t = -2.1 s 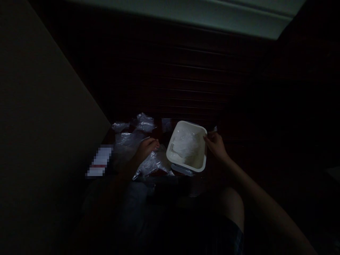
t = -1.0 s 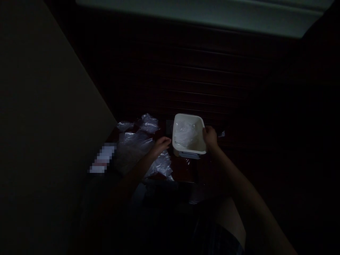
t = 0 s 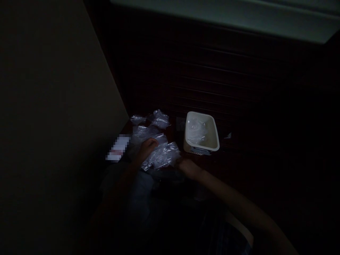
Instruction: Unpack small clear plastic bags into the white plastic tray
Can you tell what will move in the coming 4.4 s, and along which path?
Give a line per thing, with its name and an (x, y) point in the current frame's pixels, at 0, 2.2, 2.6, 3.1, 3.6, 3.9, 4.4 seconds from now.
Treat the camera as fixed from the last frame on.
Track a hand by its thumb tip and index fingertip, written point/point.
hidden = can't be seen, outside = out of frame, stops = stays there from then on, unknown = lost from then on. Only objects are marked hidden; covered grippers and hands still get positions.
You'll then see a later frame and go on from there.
small clear plastic bag: (171, 156) (155, 136) (158, 139) (159, 131) (161, 126) (161, 129) (161, 132)
left hand: (157, 143)/(158, 144) (148, 129)/(154, 135) (158, 136)/(156, 139) unknown
right hand: (178, 169)/(177, 169) (162, 135)/(160, 133) (162, 139)/(162, 139) (166, 121)/(166, 122) (170, 120)/(168, 118) (168, 124)/(166, 121) (164, 127)/(162, 126)

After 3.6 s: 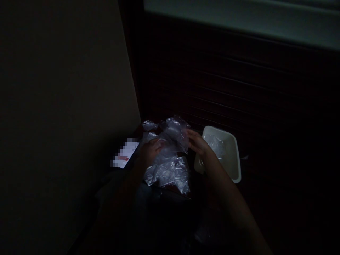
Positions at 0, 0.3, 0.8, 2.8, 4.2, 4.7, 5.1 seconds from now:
small clear plastic bag: (175, 138) (173, 143) (174, 146) (169, 144) stops
left hand: (160, 143)/(160, 142) (159, 140)/(163, 139) (171, 147)/(170, 150) (157, 139)/(159, 143) unknown
right hand: (185, 134)/(183, 131) (183, 139)/(181, 135) (177, 141)/(175, 139) (181, 134)/(181, 135) (179, 135)/(180, 138) (179, 135)/(180, 138) (177, 139)/(177, 141)

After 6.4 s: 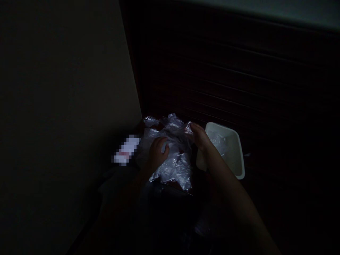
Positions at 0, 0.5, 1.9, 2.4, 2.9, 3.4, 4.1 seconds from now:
small clear plastic bag: (178, 138) (182, 144) (171, 141) (169, 140) (168, 136) (169, 135) (170, 141)
left hand: (167, 146)/(169, 139) (172, 145)/(172, 137) (154, 134)/(156, 138) (161, 138)/(160, 137) (158, 137)/(158, 136) (157, 138)/(157, 135) (158, 139)/(159, 138)
right hand: (190, 124)/(189, 125) (187, 129)/(187, 132) (179, 138)/(179, 134) (180, 135)/(181, 134) (181, 135)/(183, 133) (182, 134)/(182, 130) (184, 132)/(183, 132)

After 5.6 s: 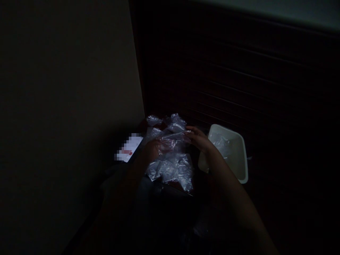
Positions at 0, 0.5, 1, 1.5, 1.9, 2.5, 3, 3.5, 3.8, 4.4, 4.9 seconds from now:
right hand: (185, 133)/(187, 128) (181, 141)/(179, 140) (184, 136)/(184, 136) (184, 135)/(185, 133) (186, 134)/(187, 134) (188, 135)/(185, 133) (183, 140)/(183, 136) (185, 136)/(185, 134) (183, 136)/(183, 133) (184, 139)/(185, 136) (186, 136)/(187, 135)

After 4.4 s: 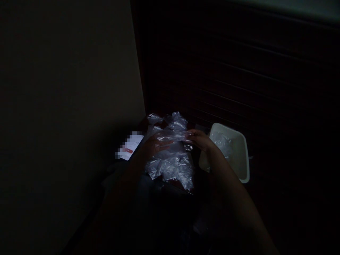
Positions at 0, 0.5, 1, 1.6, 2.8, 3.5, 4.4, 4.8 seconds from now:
small clear plastic bag: (174, 139) (173, 140) (173, 140) (174, 143) (172, 147) (174, 143) (176, 143) (178, 143)
right hand: (185, 137)/(186, 134) (187, 134)/(188, 133) (189, 137)/(186, 131) (181, 135)/(179, 140) (181, 144)/(180, 143) (184, 134)/(184, 130) (179, 143)/(179, 145) (181, 141)/(182, 142)

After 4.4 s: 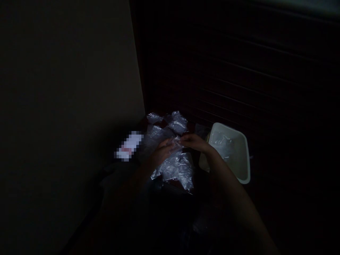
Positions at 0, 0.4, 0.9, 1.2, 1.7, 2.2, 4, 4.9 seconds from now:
small clear plastic bag: (176, 143) (178, 143) (178, 141) (178, 141) (177, 143) (178, 143) hidden (224, 151)
left hand: (175, 144)/(176, 140) (175, 144)/(176, 137) (172, 142)/(170, 134) (174, 143)/(177, 139) (173, 143)/(175, 139) (175, 144)/(173, 143) (164, 140)/(164, 140) (159, 137)/(159, 137)
right hand: (179, 143)/(179, 145) (181, 141)/(182, 141) (183, 137)/(183, 137) (181, 139)/(182, 137) (181, 140)/(181, 140) (181, 141)/(182, 142) unknown

